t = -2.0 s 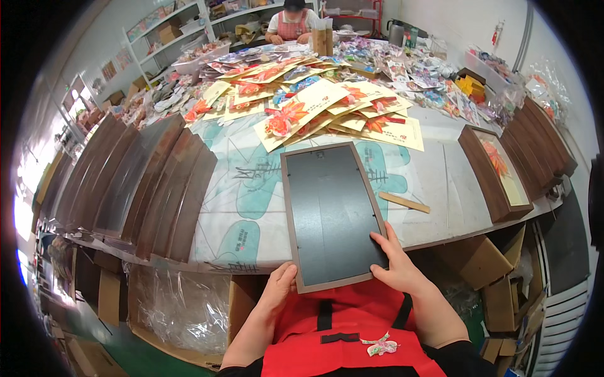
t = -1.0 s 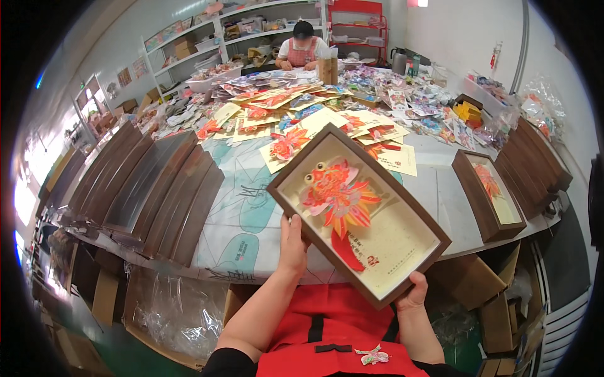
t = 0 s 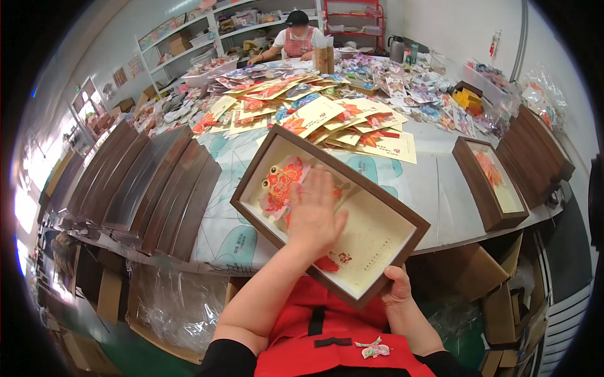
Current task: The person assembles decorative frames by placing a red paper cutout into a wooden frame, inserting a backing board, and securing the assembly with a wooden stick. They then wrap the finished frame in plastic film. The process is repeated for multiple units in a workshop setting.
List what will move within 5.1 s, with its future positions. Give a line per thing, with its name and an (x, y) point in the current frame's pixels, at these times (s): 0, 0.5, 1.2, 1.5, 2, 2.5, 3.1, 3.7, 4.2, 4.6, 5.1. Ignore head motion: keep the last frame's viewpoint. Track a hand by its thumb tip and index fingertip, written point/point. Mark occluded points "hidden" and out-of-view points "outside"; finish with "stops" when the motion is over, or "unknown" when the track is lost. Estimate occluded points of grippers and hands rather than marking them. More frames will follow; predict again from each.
wooden frame with red goldfish cutout: (330, 217) (412, 189) (506, 172) (505, 172) (500, 170) stops
empty wooden frame with black backing: (146, 179) (146, 179) (146, 179) (146, 179) (148, 180) (156, 181) (276, 205) (309, 228) (302, 225) stops
clear plastic film wrapper: hidden hidden hidden hidden (147, 180) (156, 181) (276, 205) (309, 228) (303, 225) stops
long thin metal blade: hidden (443, 195) (443, 195) (443, 195) (443, 195) (443, 195) (443, 195) (440, 189) (395, 176) (310, 200) (326, 204)
left hand: (346, 217)/(338, 179) (336, 271)/(355, 246) (164, 232)/(154, 211) (151, 230)/(127, 216) (152, 223)/(143, 212) (162, 225)/(154, 207) (245, 258)/(225, 245) (254, 268)/(254, 252) (290, 283)/(279, 252) (286, 277)/(273, 248) (286, 277)/(273, 248)
right hand: (386, 270)/(379, 242) (460, 245)/(450, 226) (532, 198)/(526, 196) (533, 201)/(525, 201) (522, 204)/(522, 200) (460, 226)/(458, 224) (432, 223)/(436, 215) (453, 222)/(455, 225) (394, 201)/(388, 204) (303, 244)/(301, 248) (299, 251)/(297, 253)

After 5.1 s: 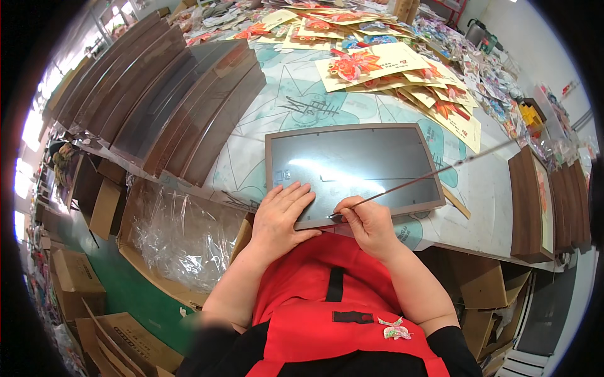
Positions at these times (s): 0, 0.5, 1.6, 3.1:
clear plastic film wrapper: (353, 172) (355, 172) (373, 195) (383, 193)
long thin metal blade: (429, 175) (466, 169) (500, 206) (500, 206)
left hand: (316, 232)/(312, 194) (315, 232)/(313, 195) (333, 201)/(333, 189) (360, 226)/(362, 191)
right hand: (346, 207)/(342, 209) (379, 206)/(377, 204) (418, 222)/(417, 208) (420, 191)/(433, 176)

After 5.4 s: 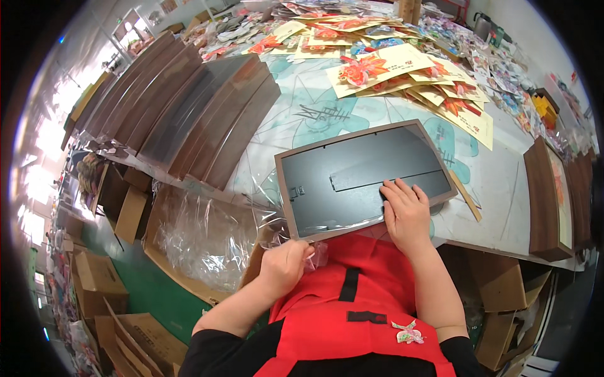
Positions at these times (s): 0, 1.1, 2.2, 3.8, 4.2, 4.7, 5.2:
empty wooden frame with black backing: (363, 181) (356, 177) (347, 186) (471, 87) (464, 93) (470, 106) (479, 107)
clear plastic film wrapper: (297, 240) (275, 232) (297, 223) (350, 190) (353, 191) (362, 194) (377, 197)
left hand: (311, 250)/(305, 248) (317, 252)/(314, 249) (340, 238)/(337, 221) (346, 192)/(348, 188) (346, 194)/(348, 190) (333, 200)/(338, 194) (336, 199)/(340, 196)
right hand: (387, 204)/(386, 191) (394, 198)/(389, 182) (373, 231)/(386, 190) (472, 155)/(495, 148) (472, 155)/(494, 148) (467, 165)/(488, 154) (466, 170)/(492, 159)

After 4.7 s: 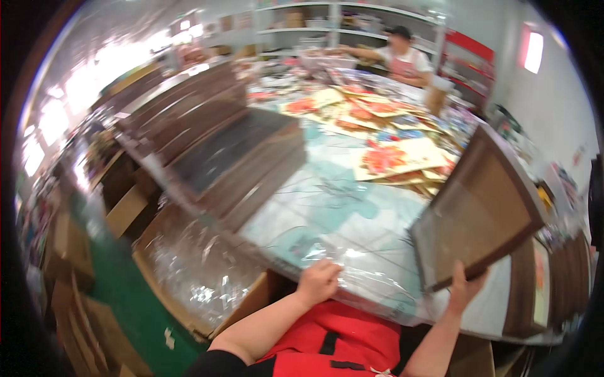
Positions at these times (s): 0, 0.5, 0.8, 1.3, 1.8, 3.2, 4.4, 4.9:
empty wooden frame with black backing: (475, 212) (482, 215) (482, 215) (483, 215) (472, 216) (507, 254) (370, 260) (379, 255)
clear plastic film wrapper: (363, 275) (378, 279) (378, 278) (375, 274) (359, 277) (212, 260) (214, 267) (214, 267)
left hand: (335, 274)/(340, 270) (338, 274)/(343, 272) (337, 274)/(342, 272) (339, 275)/(343, 273) (341, 276)/(345, 270) (177, 253)/(180, 251) (231, 279)/(228, 270) (303, 256)/(301, 235)
right hand: (460, 264)/(481, 255) (458, 268)/(482, 260) (458, 268)/(482, 261) (459, 268)/(482, 261) (465, 263)/(484, 257) (506, 312)/(519, 303) (367, 293)/(365, 282) (413, 295)/(417, 286)

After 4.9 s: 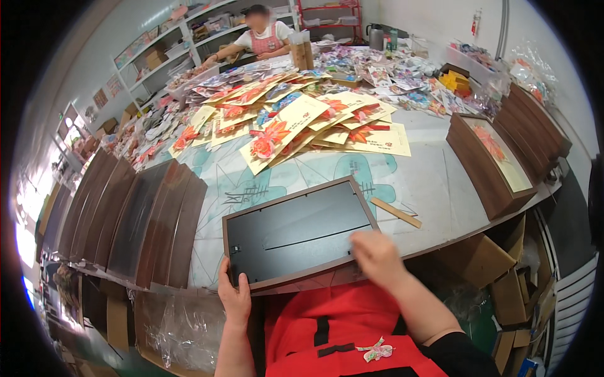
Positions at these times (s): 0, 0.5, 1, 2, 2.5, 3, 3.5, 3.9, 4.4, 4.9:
empty wooden frame with black backing: (300, 234) (321, 226) (320, 225) (316, 226) (309, 227) (307, 227) (311, 228) (315, 228) stops
flat wooden stick: (396, 212) (398, 204) (419, 197) (416, 187) (299, 251) (293, 257) (315, 239) (373, 234) (369, 244) (377, 240)
left hand: (242, 276)/(227, 260) (257, 265)/(252, 252) (261, 265)/(256, 253) (264, 264)/(257, 252) (281, 277)/(267, 251) (283, 276)/(273, 260) (277, 277)/(269, 270) (354, 261)/(347, 236) (370, 256)/(363, 239) (371, 255)/(365, 239)
right hand: (358, 249)/(355, 238) (408, 216)/(414, 208) (451, 211)/(456, 213) (423, 190)/(427, 190) (302, 249)/(312, 247) (293, 258)/(304, 255) (320, 242)/(333, 240) (376, 232)/(389, 231) (375, 241)/(387, 238) (382, 237)/(396, 233)

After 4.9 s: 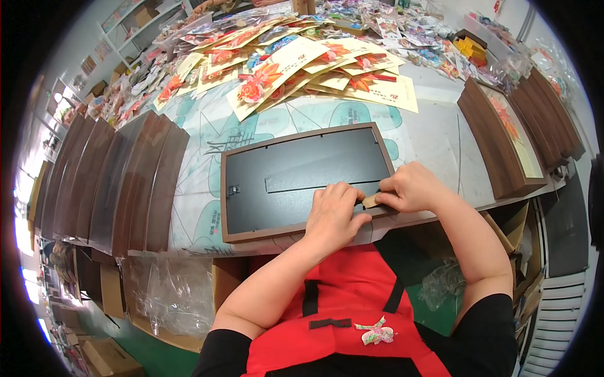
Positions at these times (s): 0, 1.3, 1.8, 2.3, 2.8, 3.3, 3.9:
flat wooden stick: (373, 201) (251, 196) (251, 193) (250, 193) (281, 151) (309, 150) (333, 138)
left hand: (366, 218)/(360, 199) (242, 206)/(230, 189) (241, 206)/(229, 188) (242, 205)/(231, 187) (241, 207)/(230, 188) (239, 206)/(229, 187) (237, 209)/(228, 189)
right hand: (380, 198)/(395, 195) (267, 195)/(247, 194) (267, 196)/(246, 192) (259, 198)/(242, 195) (298, 162)/(278, 151) (321, 160)/(310, 149) (340, 146)/(335, 136)

